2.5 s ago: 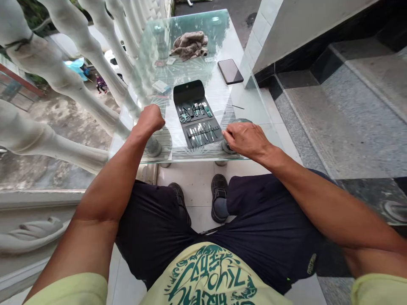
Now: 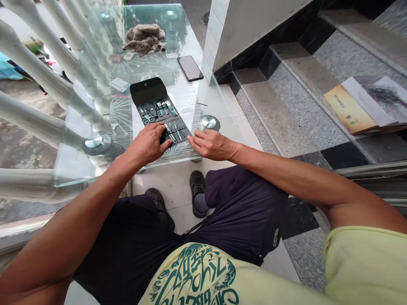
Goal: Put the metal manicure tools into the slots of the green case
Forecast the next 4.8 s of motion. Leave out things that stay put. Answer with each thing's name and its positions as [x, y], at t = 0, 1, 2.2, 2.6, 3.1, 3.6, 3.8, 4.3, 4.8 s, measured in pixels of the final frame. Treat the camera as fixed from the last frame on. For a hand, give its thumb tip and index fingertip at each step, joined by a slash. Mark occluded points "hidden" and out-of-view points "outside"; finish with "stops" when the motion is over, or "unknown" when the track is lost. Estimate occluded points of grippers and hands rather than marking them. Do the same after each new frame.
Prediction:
left hand: [171, 141]/[170, 135] [171, 141]/[171, 135] [170, 141]/[170, 131] [171, 142]/[171, 133] [103, 119]/[103, 121] [122, 123]/[119, 126] [123, 122]/[120, 124] stops
right hand: [193, 141]/[187, 143] [188, 129]/[189, 139] [189, 136]/[187, 137] [187, 137]/[187, 135] [205, 109]/[201, 107] [203, 106]/[200, 106] [204, 107]/[201, 105] [198, 109]/[200, 104] [203, 106]/[201, 104]

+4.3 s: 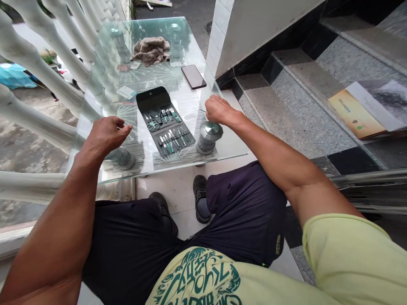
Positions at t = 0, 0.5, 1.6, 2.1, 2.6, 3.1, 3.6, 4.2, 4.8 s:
thin dark metal pick: [203, 111] [206, 115] hidden [197, 115] [180, 117] [189, 119] [195, 136] [193, 139] [190, 134]
left hand: [130, 127]/[127, 129] [132, 128]/[127, 128] [137, 130]/[136, 131] [134, 128]/[133, 128] [180, 124]/[174, 128] [180, 118]/[176, 135] [171, 139]/[170, 132] [171, 145]/[171, 141] [170, 148]/[173, 140]
right hand: [201, 115]/[203, 110] [206, 112]/[204, 110] [202, 119]/[202, 120] [204, 116]/[198, 117] [175, 117]/[186, 110] [181, 122]/[180, 123] [204, 139]/[201, 146] [199, 145]/[197, 151] [198, 144]/[197, 150]

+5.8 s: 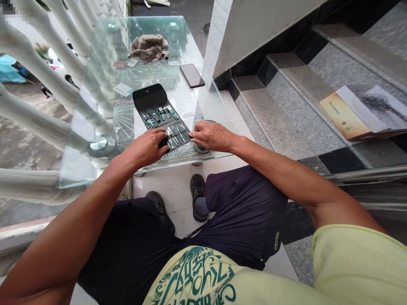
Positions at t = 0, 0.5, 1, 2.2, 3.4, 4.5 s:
left hand: [168, 146]/[169, 137] [168, 152]/[165, 132] [166, 153]/[165, 135] [164, 156]/[156, 142] stops
right hand: [191, 140]/[191, 140] [195, 138]/[188, 140] [193, 140]/[185, 143] [191, 142]/[192, 144] [186, 134]/[169, 130] [185, 141]/[164, 144]

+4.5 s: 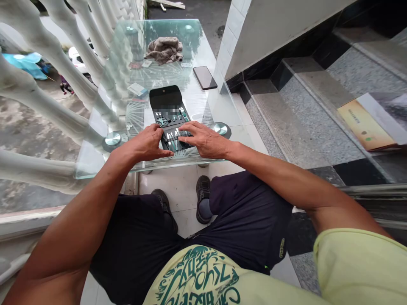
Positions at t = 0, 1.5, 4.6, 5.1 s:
left hand: [174, 155]/[166, 141] [139, 123]/[130, 129] [177, 153]/[176, 156] unknown
right hand: [194, 142]/[174, 143] [201, 129]/[192, 131] unknown

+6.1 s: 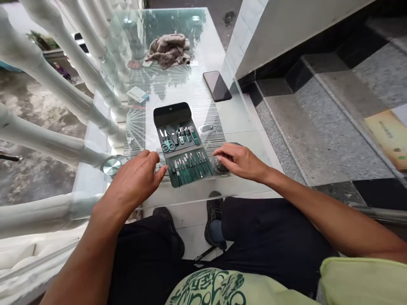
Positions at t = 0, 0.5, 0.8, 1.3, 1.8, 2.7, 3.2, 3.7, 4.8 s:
large nail clipper: [194, 136] [196, 135] [194, 134] [192, 127] [203, 106] stops
medium nail clipper: [188, 135] [188, 135] [188, 135] [188, 135] [188, 135] [185, 134] [188, 95] [196, 102] hidden
small nail clipper: [182, 135] [182, 135] [182, 135] [182, 135] [182, 135] [182, 135] [182, 135] [182, 135] [178, 92]
left hand: [162, 166]/[157, 169] [191, 163]/[190, 161] [207, 174]/[201, 154] [214, 182]/[199, 152] stops
right hand: [218, 157]/[214, 160] [191, 124]/[195, 130] [190, 127]/[194, 127] [190, 115]/[193, 115] [199, 97]/[202, 92] [188, 130]/[185, 123] [188, 88]/[191, 85] [196, 99]/[196, 93] [179, 86]/[180, 85]

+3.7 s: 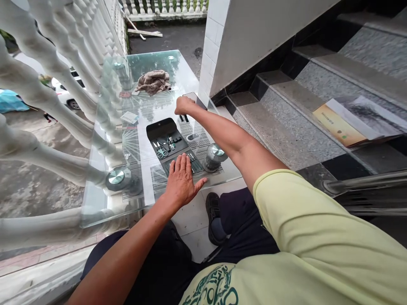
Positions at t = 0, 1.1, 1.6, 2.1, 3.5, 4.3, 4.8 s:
small nail clipper: [171, 143] [166, 111] [178, 118] hidden [179, 120] [179, 120] hidden
slim slanted nail clipper: [168, 145] [168, 145] [168, 145] hidden [176, 120] [176, 120] hidden
left hand: [205, 177]/[189, 157] [206, 176]/[189, 156] [206, 176]/[188, 157] [206, 175]/[188, 156] [188, 160]/[179, 148] stops
right hand: [182, 115]/[180, 110] [166, 106]/[167, 106] [174, 116]/[176, 114] unknown

